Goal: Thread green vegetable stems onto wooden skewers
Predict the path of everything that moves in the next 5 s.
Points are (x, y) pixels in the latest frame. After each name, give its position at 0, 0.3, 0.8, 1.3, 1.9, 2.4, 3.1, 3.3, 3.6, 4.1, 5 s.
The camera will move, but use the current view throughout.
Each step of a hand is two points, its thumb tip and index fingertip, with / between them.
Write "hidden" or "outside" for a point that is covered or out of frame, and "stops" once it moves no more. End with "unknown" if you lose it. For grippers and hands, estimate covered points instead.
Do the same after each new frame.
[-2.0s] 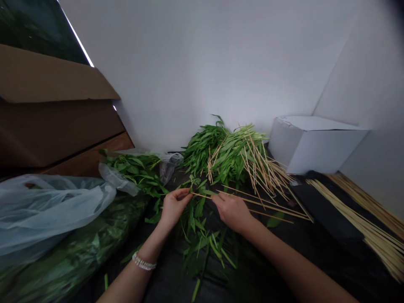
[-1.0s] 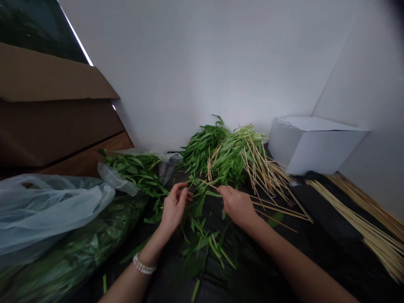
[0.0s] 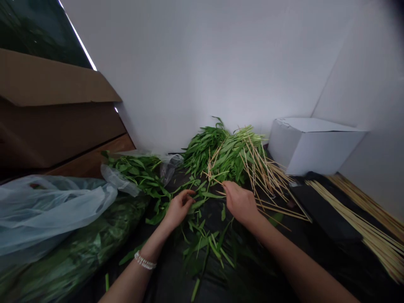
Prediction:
wooden skewer: (240, 195) (239, 197) (234, 205) (233, 208) (232, 209) (232, 209) (243, 195) (245, 193) (244, 194) (245, 192) (233, 207)
leafy green stem: (208, 189) (207, 189) (198, 198) (197, 200) (197, 200) (197, 200) (212, 184) (215, 183) (214, 183) (218, 176) (198, 201)
leafy green stem: (191, 208) (193, 207) (187, 197) (188, 200) (191, 201) (191, 201) (210, 182) (213, 180) (212, 180) (215, 174) hidden
left hand: (195, 199)/(196, 196) (199, 208)/(198, 204) (191, 191)/(192, 187) (194, 193)/(195, 188) (194, 195)/(192, 184) (194, 195)/(192, 193) (203, 204)/(207, 201) (210, 208)/(214, 198) (212, 204)/(214, 196) (186, 189)/(181, 183) (195, 195)/(195, 188)
right hand: (226, 188)/(221, 187) (225, 189)/(220, 187) (215, 201)/(212, 201) (216, 203)/(212, 202) (215, 203)/(212, 203) (215, 203)/(212, 203) (228, 186)/(225, 187) (230, 184)/(227, 184) (230, 185)/(227, 185) (232, 183)/(226, 179) (217, 202)/(214, 204)

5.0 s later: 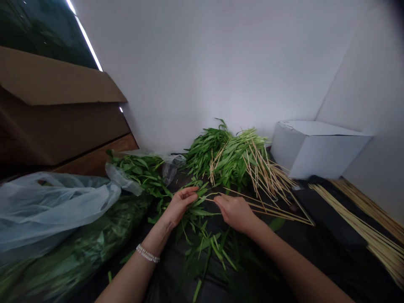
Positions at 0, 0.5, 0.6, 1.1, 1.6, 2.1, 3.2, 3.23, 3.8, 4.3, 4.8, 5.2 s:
wooden skewer: (235, 209) (237, 205) (238, 205) (237, 205) (237, 205) (237, 205) (237, 206) (237, 206) (236, 206) (236, 207) (239, 201) (239, 201)
leafy green stem: (201, 202) (202, 197) (202, 197) (202, 197) (202, 196) (202, 196) (202, 196) (202, 196) (202, 196) (203, 197) (210, 189) (209, 189)
leafy green stem: (191, 202) (192, 199) (192, 199) (191, 199) (192, 199) (193, 199) (194, 199) (194, 199) (194, 198) (196, 199) (205, 188) (205, 188)
left hand: (198, 195)/(198, 189) (195, 193)/(195, 190) (196, 193)/(196, 190) (194, 190)/(195, 188) (196, 191)/(196, 188) (197, 191)/(196, 188) (196, 190)/(195, 188) (196, 191)/(195, 188) (197, 191)/(194, 190) (201, 194)/(199, 194) (176, 184)/(176, 184) (189, 199)/(190, 195)
right hand: (219, 203)/(217, 205) (221, 199)/(217, 199) (221, 199)/(218, 199) (220, 199)/(216, 199) (220, 199)/(216, 199) (220, 198)/(217, 200) (220, 199)/(217, 201) (220, 199)/(217, 201) (219, 199)/(217, 202) (219, 200)/(216, 202) (226, 192)/(223, 194) (225, 192)/(222, 196)

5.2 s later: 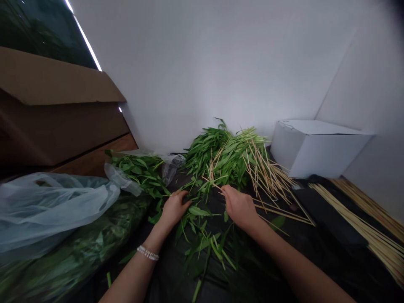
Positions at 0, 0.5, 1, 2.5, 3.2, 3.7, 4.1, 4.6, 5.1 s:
leafy green stem: (208, 189) (206, 190) (204, 191) (204, 190) (204, 191) (204, 191) (202, 194) stops
leafy green stem: (184, 205) (184, 205) (184, 204) (185, 192) (188, 190) (186, 187) (189, 187) (193, 188) (193, 189)
left hand: (189, 199)/(189, 194) (187, 194)/(192, 196) (193, 201)/(194, 199) (189, 189)/(188, 187) (189, 196)/(193, 193) (182, 191)/(184, 189) (189, 188)/(188, 180) (194, 191)/(194, 185) (194, 190)/(194, 185)
right hand: (224, 192)/(222, 195) (224, 193)/(221, 196) (223, 194)/(221, 196) (223, 194)/(221, 197) (222, 195)/(220, 198) (222, 195)/(220, 198) (220, 198)/(217, 199) (218, 200)/(215, 201) (218, 201)/(214, 202)

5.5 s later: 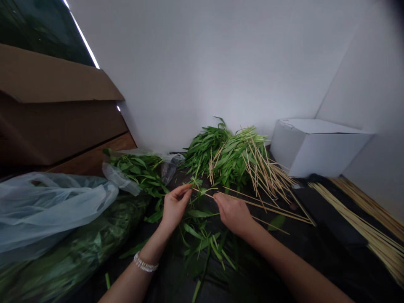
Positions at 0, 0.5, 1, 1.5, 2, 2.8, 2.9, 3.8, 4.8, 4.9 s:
wooden skewer: (234, 207) (234, 208) (235, 206) (243, 197) (241, 199) (240, 200) (240, 200) (240, 200) (235, 204) (234, 205)
leafy green stem: (193, 189) (195, 189) (198, 188) (212, 178) (210, 180) (207, 181) (207, 181) (207, 182) (200, 188) (199, 190)
left hand: (194, 190)/(193, 185) (193, 192)/(194, 185) (193, 190)/(192, 179) (180, 190)/(183, 187) (182, 191)/(185, 188) (193, 199)/(197, 191) (192, 197)/(195, 194) (188, 196)/(193, 195) (184, 186)/(184, 181) (187, 188)/(187, 183)
right hand: (218, 201)/(214, 202) (218, 201)/(214, 202) (220, 197)/(216, 198) (228, 188)/(224, 187) (226, 190)/(222, 190) (225, 191)/(222, 193) (225, 191)/(222, 193) (225, 191)/(222, 193) (219, 196)/(215, 197) (218, 197)/(213, 199)

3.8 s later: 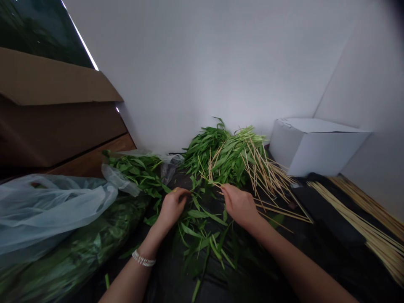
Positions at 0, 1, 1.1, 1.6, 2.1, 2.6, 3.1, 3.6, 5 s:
wooden skewer: (239, 199) (234, 203) (233, 204) (232, 206) (232, 206) (232, 207) (231, 207) (232, 207) (239, 197)
leafy green stem: (206, 182) (200, 188) (198, 190) hidden hidden hidden hidden hidden hidden
long-leaved green stem: (194, 199) (189, 197) (191, 199) (193, 204) (194, 203) (192, 206) (192, 206) (192, 206) (184, 198)
left hand: (187, 197)/(192, 195) (183, 187)/(183, 181) (186, 188)/(186, 184) (189, 190)/(190, 186) (190, 191)/(191, 187) (189, 189)/(189, 187) (188, 189)/(189, 187) (189, 190)/(189, 188) (184, 196)/(184, 199)
right hand: (224, 191)/(221, 193) (218, 196)/(214, 197) (217, 197)/(212, 199) (215, 200)/(210, 201) (215, 200)/(210, 201) (214, 201)/(210, 202) (214, 201)/(210, 202) (214, 201)/(210, 203) (225, 189)/(220, 189)

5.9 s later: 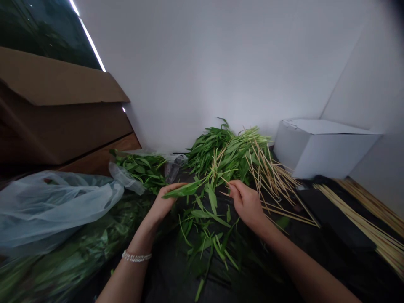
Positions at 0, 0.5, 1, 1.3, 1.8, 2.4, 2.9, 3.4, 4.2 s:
wooden skewer: (245, 197) (239, 204) (241, 202) (240, 203) (240, 203) (237, 205) (237, 205) (237, 207) (236, 208)
long-leaved green stem: (188, 189) (191, 207) (186, 203) (188, 205) (188, 205) (199, 208) (199, 208) (200, 212) (200, 213)
leafy green stem: hidden hidden (180, 188) (180, 188) (178, 188) (191, 199) (192, 202) (190, 211) (191, 213)
left hand: (187, 192)/(190, 187) (188, 189)/(183, 177) (184, 189)/(177, 174) (181, 191)/(186, 181) (179, 188)/(182, 185) (194, 190)/(195, 185) (195, 191)/(195, 187) (197, 193)/(197, 190) (198, 194)/(198, 194)
right hand: (232, 187)/(227, 188) (224, 196)/(222, 200) (227, 193)/(225, 197) (225, 194)/(223, 198) (225, 195)/(222, 198) (221, 199)/(219, 203) (220, 200)/(219, 204) stops

